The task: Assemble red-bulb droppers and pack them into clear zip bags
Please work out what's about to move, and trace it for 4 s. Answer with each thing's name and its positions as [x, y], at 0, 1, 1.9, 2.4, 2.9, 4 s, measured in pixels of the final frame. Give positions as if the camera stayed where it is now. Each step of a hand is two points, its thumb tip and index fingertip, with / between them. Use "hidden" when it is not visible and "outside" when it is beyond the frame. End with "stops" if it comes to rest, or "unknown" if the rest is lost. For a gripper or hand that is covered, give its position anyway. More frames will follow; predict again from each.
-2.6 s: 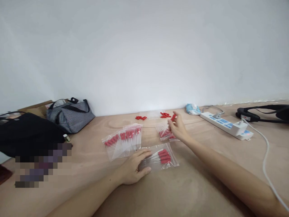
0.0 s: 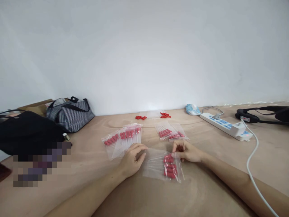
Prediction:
clear zip bag of droppers: [163, 166] [147, 141] [150, 137] stops
left hand: [144, 154]/[149, 151] [146, 151]/[147, 143] [143, 145]/[144, 146] [143, 148]/[144, 148] [142, 146]/[142, 149] [151, 146]/[152, 148]
right hand: [172, 156]/[176, 154] [156, 144]/[157, 145] [161, 147]/[160, 147] [161, 143]/[163, 146] [160, 144]/[162, 146] [155, 145]/[156, 148]

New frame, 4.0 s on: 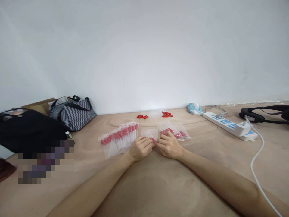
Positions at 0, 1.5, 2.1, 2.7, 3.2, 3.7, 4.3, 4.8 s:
clear zip bag of droppers: [149, 136] [150, 135] [151, 136] [150, 135] [148, 132] [145, 129] stops
clear zip bag of droppers: [166, 129] [166, 129] [166, 129] [166, 129] [165, 131] [162, 134] [160, 137] [160, 137]
left hand: [153, 145]/[154, 147] [143, 142]/[146, 142] [145, 143]/[149, 142] [147, 142]/[150, 144] [150, 142]/[152, 136] [153, 145]/[156, 141] [152, 145]/[154, 146] [154, 146]/[155, 147]
right hand: [157, 144]/[158, 147] [153, 141]/[153, 142] [153, 141]/[152, 142] [154, 140]/[155, 143] [168, 139]/[166, 136] [163, 143]/[161, 143] [173, 144]/[171, 146] [172, 143]/[171, 145]

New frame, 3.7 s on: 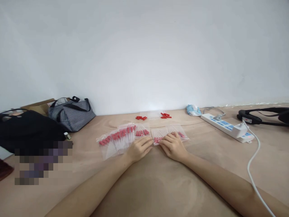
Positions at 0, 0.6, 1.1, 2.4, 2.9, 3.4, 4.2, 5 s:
clear zip bag of droppers: [160, 136] [158, 138] [158, 138] [158, 136] [159, 135] [156, 129] stops
clear zip bag of droppers: [178, 133] [178, 133] [178, 133] [178, 133] [178, 133] [176, 133] [182, 134] [155, 135]
left hand: [151, 146]/[154, 143] [150, 147]/[152, 147] [151, 147]/[153, 149] [158, 145]/[160, 145] [155, 142]/[154, 144] [151, 133]/[152, 135] [156, 147]/[158, 148] [153, 143]/[156, 141]
right hand: [161, 144]/[159, 144] [171, 145]/[169, 147] [170, 144]/[169, 146] [167, 144]/[164, 145] [171, 140]/[169, 142] [175, 142]/[173, 134] [190, 132]/[189, 135] [162, 138]/[160, 138]

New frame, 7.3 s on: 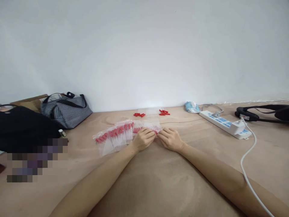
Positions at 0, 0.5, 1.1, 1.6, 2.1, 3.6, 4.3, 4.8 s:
clear zip bag of droppers: [153, 128] [153, 129] [166, 125] stops
clear zip bag of droppers: [116, 137] [116, 137] [116, 139] [114, 139] [129, 111] [154, 131] stops
left hand: [155, 137]/[157, 138] [150, 136]/[152, 137] [125, 122]/[126, 123] [115, 127]/[110, 129] [125, 106]/[124, 106] [146, 140]/[148, 140] [155, 139]/[157, 139] [154, 138]/[155, 139]
right hand: [159, 137]/[158, 137] [166, 135]/[163, 135] [176, 129]/[175, 130] [173, 130]/[173, 132] [164, 128]/[164, 124] [164, 137]/[164, 139] [159, 138]/[160, 140] [160, 138]/[160, 140]

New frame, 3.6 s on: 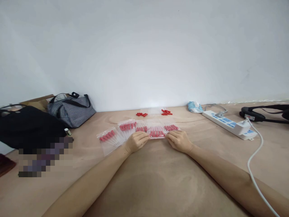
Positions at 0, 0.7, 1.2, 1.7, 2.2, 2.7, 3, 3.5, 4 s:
left hand: [149, 139]/[151, 139] [158, 138]/[159, 138] [157, 137]/[157, 138] [151, 136]/[153, 136] [151, 135]/[153, 134] [151, 135]/[154, 135] [152, 135]/[155, 135] [150, 135]/[154, 135] [150, 134]/[152, 135]
right hand: [167, 137]/[167, 139] [162, 138]/[162, 139] [163, 137]/[163, 139] [169, 134]/[168, 136] [165, 134]/[165, 135] [159, 136]/[158, 136] [156, 134]/[157, 135] [163, 134]/[163, 135] [166, 131]/[168, 132]

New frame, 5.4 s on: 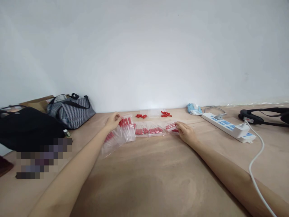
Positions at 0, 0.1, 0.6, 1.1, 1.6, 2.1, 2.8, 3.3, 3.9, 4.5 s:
clear zip bag of droppers: [171, 127] [175, 128] [175, 128] [178, 129] [178, 129] [178, 129] [178, 129] hidden hidden hidden
clear zip bag of droppers: [173, 125] [175, 125] [176, 124] stops
clear zip bag of droppers: [126, 129] [127, 123] [158, 129] [158, 132] [158, 131] [157, 130] [155, 130] [159, 129] [163, 126] [163, 126]
left hand: [123, 116]/[121, 118] [121, 113]/[120, 114] [155, 129]/[155, 130] [154, 140]/[157, 138] [153, 138]/[154, 139] [159, 138]/[160, 139] [159, 138]/[161, 139] [152, 136]/[153, 137] [124, 124]/[123, 123] [120, 118]/[120, 120]
right hand: [179, 128]/[175, 129] [181, 126]/[178, 127] [175, 134]/[173, 129] [169, 139]/[167, 140] [171, 136]/[168, 137] [166, 137]/[166, 138] [163, 138]/[162, 139] [170, 136]/[169, 136] [171, 134]/[169, 132] [170, 134]/[170, 134]

